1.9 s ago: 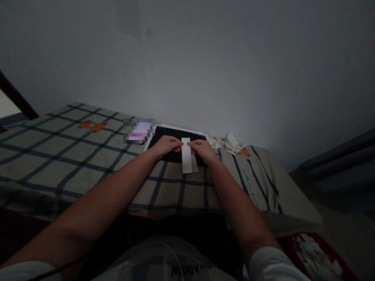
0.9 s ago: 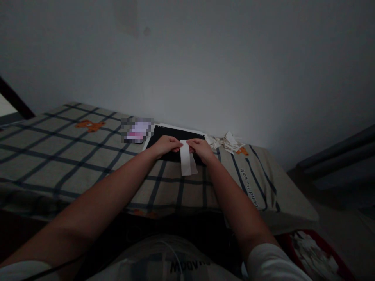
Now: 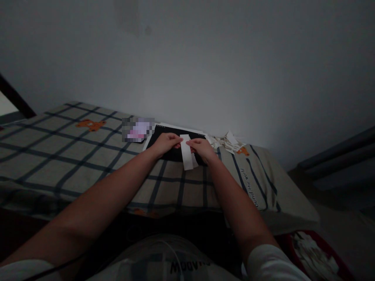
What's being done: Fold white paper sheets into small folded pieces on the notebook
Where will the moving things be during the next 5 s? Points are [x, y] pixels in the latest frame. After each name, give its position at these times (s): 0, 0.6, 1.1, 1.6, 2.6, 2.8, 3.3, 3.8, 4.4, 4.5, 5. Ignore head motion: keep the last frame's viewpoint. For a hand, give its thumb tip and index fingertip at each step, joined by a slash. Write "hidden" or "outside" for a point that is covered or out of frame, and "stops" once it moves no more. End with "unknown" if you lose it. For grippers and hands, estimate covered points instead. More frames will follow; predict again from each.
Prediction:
white paper strip: [187, 152] [189, 155] [190, 152] [186, 146] [184, 143] stops
left hand: [183, 139]/[181, 143] [184, 142]/[181, 145] [183, 141]/[179, 144] [184, 145]/[184, 146] [179, 144]/[178, 145] [183, 148]/[181, 147] [183, 145]/[181, 147] stops
right hand: [185, 143]/[187, 144] [186, 144]/[185, 146] [185, 145]/[185, 145] [187, 146]/[187, 147] [191, 147]/[189, 147] [187, 148]/[187, 149] [189, 147]/[189, 148] [188, 149]/[187, 149] [193, 146]/[193, 147] [194, 145]/[194, 146] [189, 144]/[188, 147]

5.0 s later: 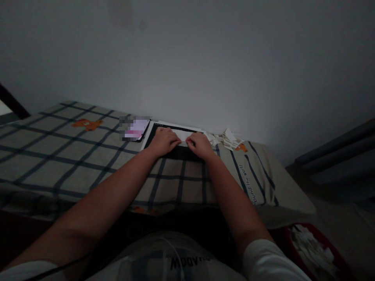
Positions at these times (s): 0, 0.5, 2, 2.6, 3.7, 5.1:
white paper strip: [183, 138] [183, 138] [182, 134] [182, 127] [180, 137] [180, 140]
left hand: [180, 142]/[179, 143] [177, 141]/[176, 142] [169, 134]/[167, 134] [177, 133]/[176, 132] [181, 141]/[182, 141] [183, 137]/[183, 137]
right hand: [188, 142]/[187, 144] [192, 141]/[192, 142] [196, 139]/[196, 141] [194, 138]/[195, 140] [183, 135]/[185, 141] [182, 138]/[185, 139]

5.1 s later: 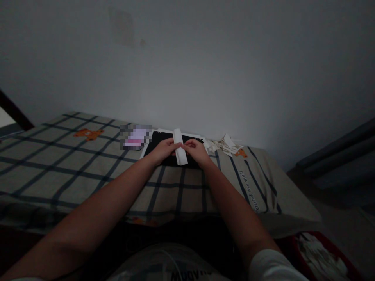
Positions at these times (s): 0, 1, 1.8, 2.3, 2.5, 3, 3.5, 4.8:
white paper strip: [180, 147] [181, 156] [180, 157] [180, 158] [180, 158] [182, 156] [180, 154] [180, 153]

